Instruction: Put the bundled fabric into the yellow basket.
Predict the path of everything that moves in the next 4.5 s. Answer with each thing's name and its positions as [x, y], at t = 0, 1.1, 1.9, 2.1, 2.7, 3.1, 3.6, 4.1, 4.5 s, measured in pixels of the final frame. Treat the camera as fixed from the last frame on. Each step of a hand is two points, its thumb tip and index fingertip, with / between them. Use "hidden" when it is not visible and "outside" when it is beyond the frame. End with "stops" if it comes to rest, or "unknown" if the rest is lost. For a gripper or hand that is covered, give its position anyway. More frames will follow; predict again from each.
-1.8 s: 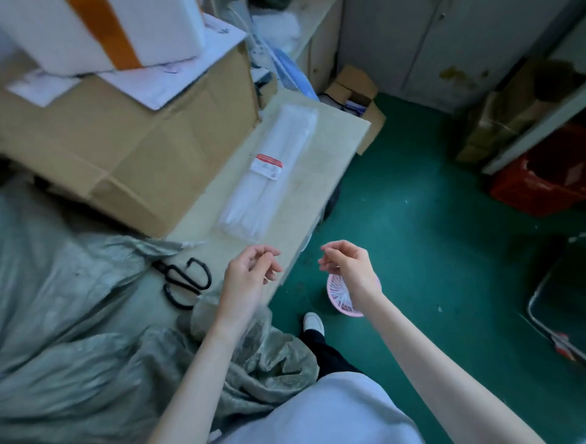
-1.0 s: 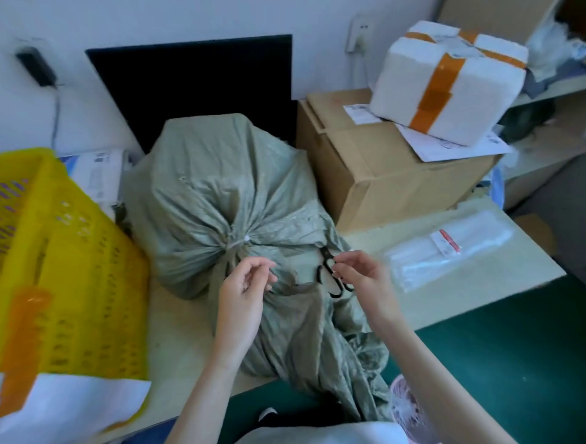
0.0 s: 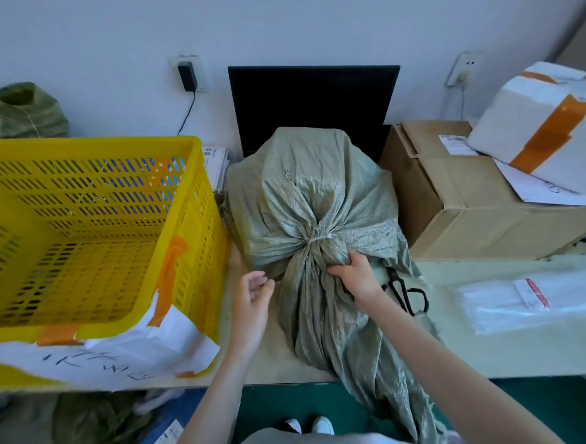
grey-green tied fabric bundle: [313, 220] [310, 195] [310, 206] [310, 210] [306, 212] [305, 213] [304, 197] [307, 131] [309, 67]
left hand: [271, 280]/[266, 272] [308, 252]/[293, 255] [274, 208]/[288, 190] [273, 229]/[284, 213] [272, 244]/[273, 219] [273, 238]/[275, 221] [261, 201]/[271, 192] [253, 105]/[263, 97] [249, 3]/outside
right hand: [329, 272]/[327, 257] [330, 179]/[324, 176] [338, 242]/[334, 235] [337, 253]/[339, 253] [365, 223]/[400, 218] [391, 218]/[390, 221] [395, 198]/[390, 203] [430, 110]/[425, 119] [478, 44]/[460, 50]

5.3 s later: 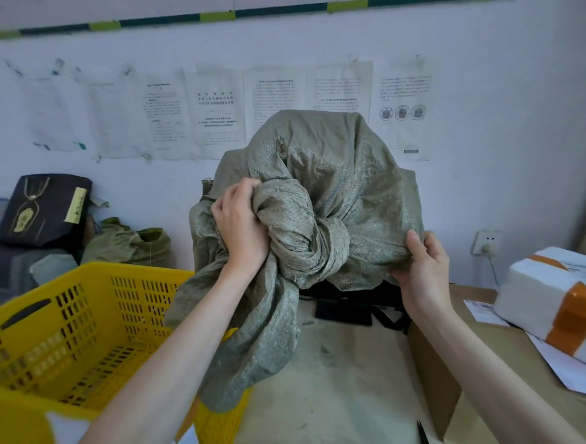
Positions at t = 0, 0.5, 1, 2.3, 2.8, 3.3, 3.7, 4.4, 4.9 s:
grey-green tied fabric bundle: [309, 211] [155, 223] outside [83, 316] [85, 340] [66, 345] [99, 332] [106, 336] [100, 338]
left hand: [258, 202]/[262, 191] [96, 207]/[106, 195] outside [52, 238]/[50, 243] [73, 291]/[71, 263] [80, 265]/[84, 262] [98, 265]/[109, 268] [114, 305]/[114, 266] [127, 311]/[125, 288]
right hand: [409, 232]/[407, 243] [267, 238]/[257, 248] [112, 265]/[102, 277] [191, 275]/[201, 281] [164, 332]/[181, 317] [78, 293]/[144, 286] [95, 313]/[146, 280] [180, 287]/[178, 266] [166, 339]/[160, 282]

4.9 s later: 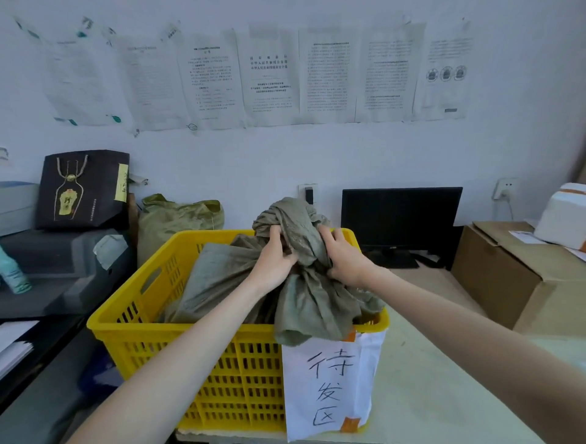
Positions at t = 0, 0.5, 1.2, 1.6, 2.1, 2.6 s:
grey-green tied fabric bundle: [275, 279] [252, 283] [259, 285] [252, 283] stops
left hand: [302, 251]/[291, 233] [229, 279]/[224, 244] [265, 272]/[262, 273] [283, 310]/[294, 300] [284, 309]/[285, 308] [278, 298]/[296, 298]
right hand: [329, 274]/[312, 227] [323, 264]/[307, 263] [330, 315]/[303, 300] [330, 301]/[322, 300] [348, 297]/[336, 297] [340, 299]/[340, 307]

